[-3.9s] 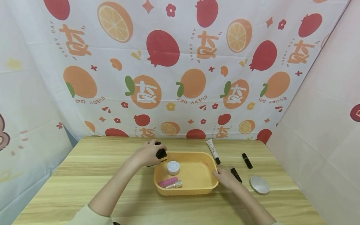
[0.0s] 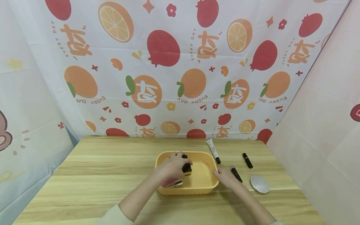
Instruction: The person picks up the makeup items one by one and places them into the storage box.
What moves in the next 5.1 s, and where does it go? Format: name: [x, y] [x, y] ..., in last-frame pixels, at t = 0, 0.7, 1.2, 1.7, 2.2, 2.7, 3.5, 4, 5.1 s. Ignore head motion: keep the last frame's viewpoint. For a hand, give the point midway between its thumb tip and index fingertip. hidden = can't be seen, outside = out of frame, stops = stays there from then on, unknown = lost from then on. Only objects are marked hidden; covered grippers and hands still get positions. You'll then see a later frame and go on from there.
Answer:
black square compact with gold trim: [184, 167] [189, 170] [191, 172] [193, 172] [196, 171] [197, 172] [198, 174] [198, 175] [196, 178]
left hand: [179, 172] [183, 174] [184, 175] [188, 176] [190, 175] [192, 177] stops

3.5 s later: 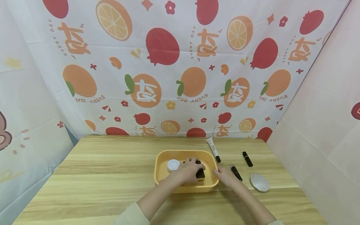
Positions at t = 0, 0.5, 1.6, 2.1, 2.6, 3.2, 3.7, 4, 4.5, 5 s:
black square compact with gold trim: [198, 173] [198, 174] [196, 177] [191, 177] stops
left hand: [193, 177] [193, 178] [193, 176] [191, 173] [185, 166] [168, 158] [146, 159] [145, 165] [146, 170] [147, 170]
right hand: [203, 170] [203, 170] [203, 170] [203, 171] [203, 170] [203, 169] [203, 170] [203, 170] [203, 168] [207, 161]

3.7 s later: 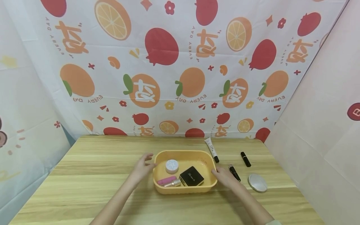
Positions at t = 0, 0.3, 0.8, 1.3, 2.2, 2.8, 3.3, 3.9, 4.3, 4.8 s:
left hand: [144, 160] [143, 166] [145, 170] stops
right hand: [201, 171] [202, 171] [202, 169] [206, 161] [209, 146] [206, 146] [206, 149] stops

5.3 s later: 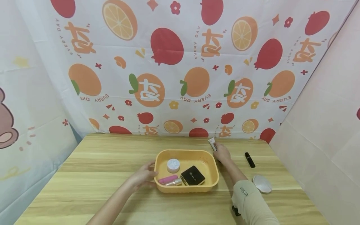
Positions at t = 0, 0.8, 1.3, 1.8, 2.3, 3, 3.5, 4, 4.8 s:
white tube with black cap: [215, 148] [215, 148] [215, 148] [215, 145] [217, 143] [211, 144] [207, 146] [205, 146] [199, 148]
right hand: [206, 149] [207, 149] [208, 149] [206, 146] [210, 145] [205, 148] [202, 150] [199, 150] [194, 152]

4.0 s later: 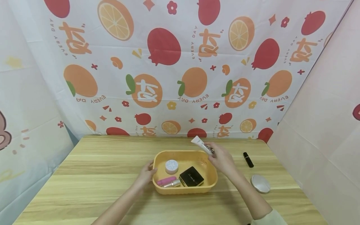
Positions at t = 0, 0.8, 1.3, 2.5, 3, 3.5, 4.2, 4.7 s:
white tube with black cap: [203, 146] [198, 149] [194, 152] [195, 166] stops
right hand: [198, 151] [192, 153] [188, 155] [190, 156] [192, 155] [200, 153] [209, 157] [214, 159]

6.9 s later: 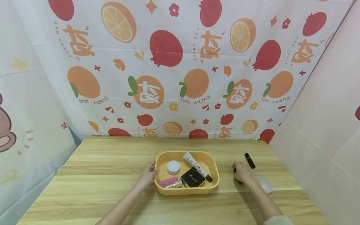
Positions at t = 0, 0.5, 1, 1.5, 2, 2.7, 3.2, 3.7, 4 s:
small black cosmetic tube: [238, 174] [238, 174] [236, 171] [234, 166] [231, 165] [229, 164] [227, 164] [224, 164] [223, 164]
right hand: [226, 171] [225, 169] [222, 165] [220, 163] [217, 163] [215, 162] [212, 162] [210, 162] [209, 163]

